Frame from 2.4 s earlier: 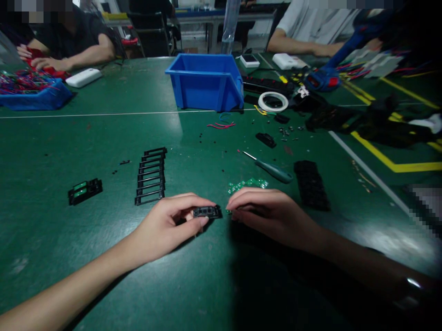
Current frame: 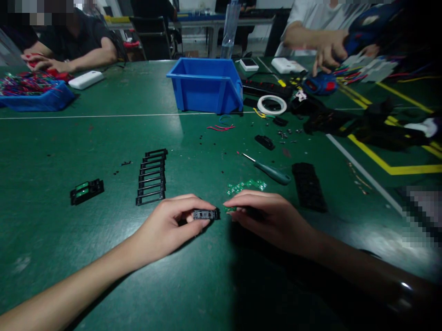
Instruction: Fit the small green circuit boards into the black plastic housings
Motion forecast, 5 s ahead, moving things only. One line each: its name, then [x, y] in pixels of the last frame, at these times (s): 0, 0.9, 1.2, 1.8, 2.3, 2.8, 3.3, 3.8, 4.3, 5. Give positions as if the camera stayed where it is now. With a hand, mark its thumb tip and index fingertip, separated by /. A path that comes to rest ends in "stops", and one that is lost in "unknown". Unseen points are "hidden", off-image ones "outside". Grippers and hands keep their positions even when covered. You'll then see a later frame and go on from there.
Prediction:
black plastic housing: [206, 214] [206, 215] [206, 215] [206, 216] [206, 216] [204, 213] [201, 204] [201, 213] stops
left hand: [209, 221]/[218, 213] [208, 221]/[218, 213] [208, 221]/[217, 213] [210, 222]/[217, 215] [209, 223]/[218, 215] [209, 221]/[210, 213] [205, 211]/[200, 204] [204, 219]/[219, 205] [205, 219]/[218, 211] [205, 219]/[216, 208]

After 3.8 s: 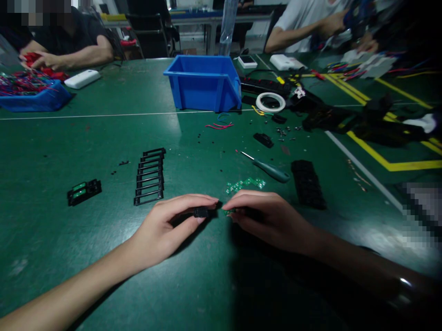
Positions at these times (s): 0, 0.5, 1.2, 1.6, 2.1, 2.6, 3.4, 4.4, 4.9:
left hand: [202, 218]/[217, 205] [203, 218]/[216, 210] [203, 218]/[214, 207] [205, 219]/[215, 207] [205, 219]/[213, 206] [206, 220]/[213, 208] [203, 225]/[215, 218] [203, 224]/[215, 217] [202, 220]/[207, 208]

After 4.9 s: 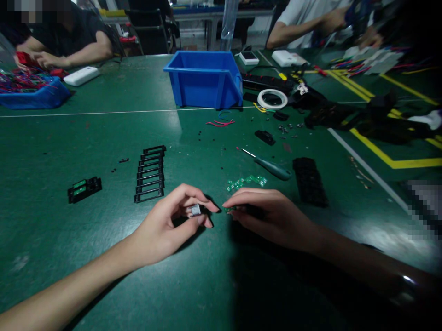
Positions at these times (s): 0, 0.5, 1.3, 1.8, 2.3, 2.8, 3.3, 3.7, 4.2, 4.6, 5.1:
black plastic housing: [195, 211] [199, 206] [197, 211] [190, 203] [196, 198] [197, 204] [197, 204] [197, 205] [200, 209] [201, 217] [215, 207]
left hand: [202, 217]/[208, 205] [206, 216]/[209, 203] [206, 218]/[208, 203] [203, 206]/[195, 205] [203, 206]/[197, 201] [204, 210]/[199, 205] [204, 211]/[199, 206] [206, 212]/[202, 210] [208, 219]/[198, 216] [207, 223]/[203, 218] [222, 216]/[220, 194]
right hand: [237, 216]/[224, 210] [235, 217]/[223, 210] [237, 217]/[225, 211] [236, 215]/[223, 210] [235, 215]/[224, 211] [235, 216]/[224, 210] [235, 216]/[223, 211] [234, 213]/[223, 210] [229, 213]/[220, 210] [225, 208]/[219, 202] [227, 206]/[223, 199]

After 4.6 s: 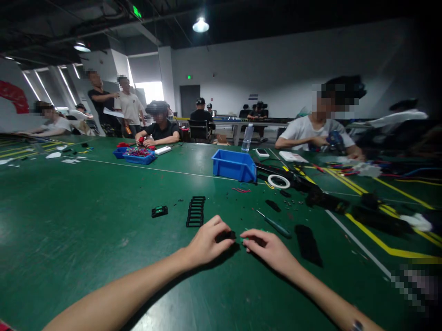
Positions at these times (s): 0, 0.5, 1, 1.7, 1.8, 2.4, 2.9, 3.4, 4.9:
black plastic housing: [229, 236] [237, 235] [229, 233] [236, 238] [235, 238] [239, 250] stops
left hand: [233, 240]/[230, 237] [241, 240]/[240, 228] [237, 240]/[238, 231] [236, 242]/[242, 234] [236, 242]/[242, 235] [244, 252]/[251, 250] stops
right hand: [243, 239]/[239, 237] [244, 234]/[242, 234] [254, 236]/[250, 233] [251, 238]/[246, 237] [250, 239]/[246, 238] [246, 248]/[245, 247] [245, 248]/[248, 247] [245, 248]/[247, 247] [242, 244]/[243, 245]

